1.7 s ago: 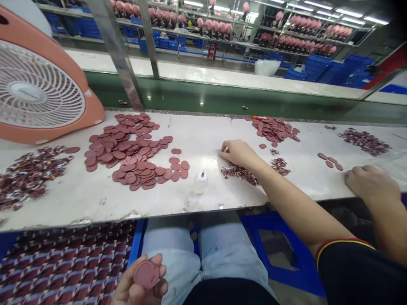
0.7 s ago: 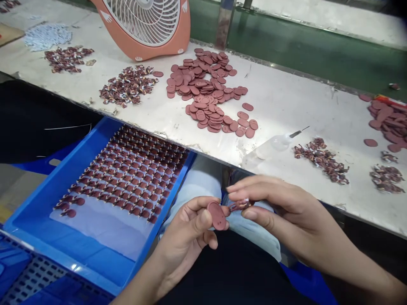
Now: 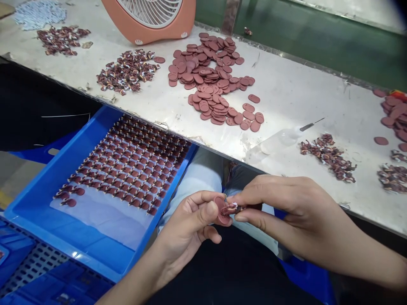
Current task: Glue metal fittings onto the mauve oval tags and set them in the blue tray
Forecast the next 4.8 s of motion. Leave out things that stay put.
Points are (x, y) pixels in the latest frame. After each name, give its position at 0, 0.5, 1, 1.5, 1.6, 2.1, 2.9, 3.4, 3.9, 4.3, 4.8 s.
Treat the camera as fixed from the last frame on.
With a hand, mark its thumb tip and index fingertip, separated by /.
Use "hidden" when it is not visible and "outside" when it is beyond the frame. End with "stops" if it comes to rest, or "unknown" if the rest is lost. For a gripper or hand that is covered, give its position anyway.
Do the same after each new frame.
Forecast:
mauve oval tag: (221, 210) (219, 209) (219, 208) (226, 214) (225, 210) (220, 207) (212, 205) (205, 199) (199, 194) (183, 175) (81, 206)
small metal fitting: (231, 208) (228, 211) (226, 210) (239, 231) (237, 227) (230, 220) (219, 214) (208, 199) (202, 194) (174, 185) (77, 205)
left hand: (219, 203)/(224, 205) (217, 201)/(222, 205) (217, 199)/(221, 202) (224, 212)/(227, 204) (222, 209)/(225, 204) (219, 203)/(222, 200) (211, 200)/(214, 198) (199, 191)/(209, 191) (189, 181)/(210, 185) (185, 189)/(183, 189) (101, 194)/(103, 193)
right hand: (239, 215)/(226, 212) (236, 214)/(219, 212) (233, 214)/(220, 213) (254, 229)/(233, 231) (250, 225)/(229, 225) (242, 221)/(225, 219) (229, 216)/(213, 213) (220, 207)/(210, 181) (209, 198)/(197, 191) (193, 190)/(184, 183) (192, 205)/(179, 202)

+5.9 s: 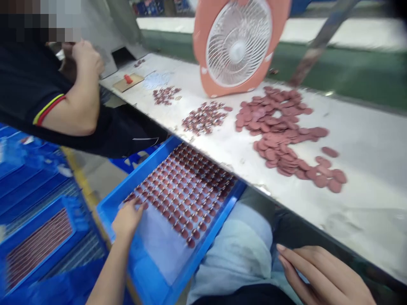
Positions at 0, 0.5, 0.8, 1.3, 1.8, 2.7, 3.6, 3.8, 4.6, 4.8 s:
handful of metal fittings: (203, 119) (203, 119) (203, 119) (203, 108) (202, 105) (184, 86) hidden hidden outside outside
small metal fitting: hidden hidden hidden outside outside (345, 82) hidden hidden outside outside
left hand: (143, 202)/(141, 202) (243, 153)/(242, 143) (261, 143)/(256, 129) (217, 111)/(205, 101) (210, 108)/(204, 104) (195, 83)/(190, 80) unknown
right hand: (287, 256)/(279, 254) (401, 277)/outside outside outside outside (331, 86)/(337, 80) unknown

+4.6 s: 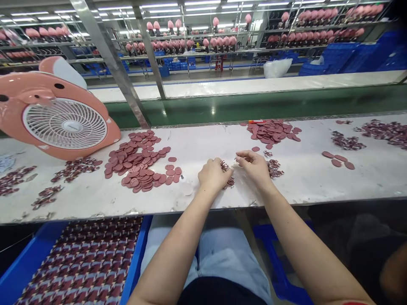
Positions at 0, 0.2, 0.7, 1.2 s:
handful of metal fittings: (225, 172) (225, 173) (216, 178) (216, 178)
small metal fitting: (237, 158) (235, 157) (194, 167) (186, 164)
left hand: (232, 170)/(223, 167) (234, 174)/(223, 165) (170, 200)/(173, 195) (158, 182)/(161, 180)
right hand: (235, 156)/(236, 153) (233, 153)/(235, 150) (196, 162)/(197, 159) (178, 193)/(183, 185)

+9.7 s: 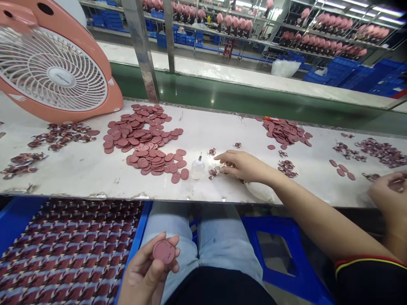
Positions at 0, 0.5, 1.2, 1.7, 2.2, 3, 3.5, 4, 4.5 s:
mauve oval tag: (164, 252) (169, 247) (175, 257) (173, 268) (176, 265) (176, 259) (167, 271) (164, 268) (166, 266)
small metal fitting: (214, 173) (213, 177) (182, 244) (160, 270) (165, 270) (166, 262) (158, 287) (154, 283) (153, 282)
left hand: (165, 254)/(162, 234) (170, 245)/(168, 230) (168, 255)/(179, 241) (168, 265)/(184, 254) (171, 259)/(185, 256) (173, 253)/(182, 252) (166, 274)/(176, 259) (163, 275)/(173, 257) (163, 264)/(175, 265)
right hand: (223, 169)/(216, 164) (214, 176)/(210, 177) (199, 241)/(186, 241) (185, 267)/(166, 268) (185, 268)/(177, 268) (182, 258)/(178, 266) (186, 283)/(172, 285) (184, 284)/(166, 283) (180, 273)/(171, 284)

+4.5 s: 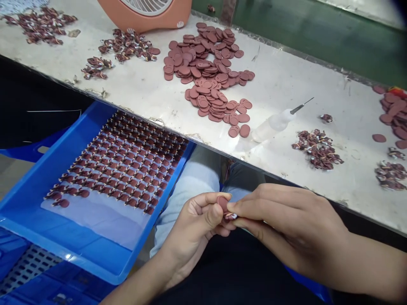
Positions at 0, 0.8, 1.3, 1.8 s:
mauve oval tag: (223, 206) (213, 197) (207, 178) (167, 175)
small metal fitting: (230, 217) (217, 192) (211, 181) (164, 180)
left hand: (226, 203)/(229, 209) (206, 188)/(214, 196) (190, 178)/(207, 179) (171, 179)/(170, 182)
right hand: (242, 220)/(234, 225) (230, 202)/(219, 188) (216, 185)/(208, 178) (178, 185)/(171, 176)

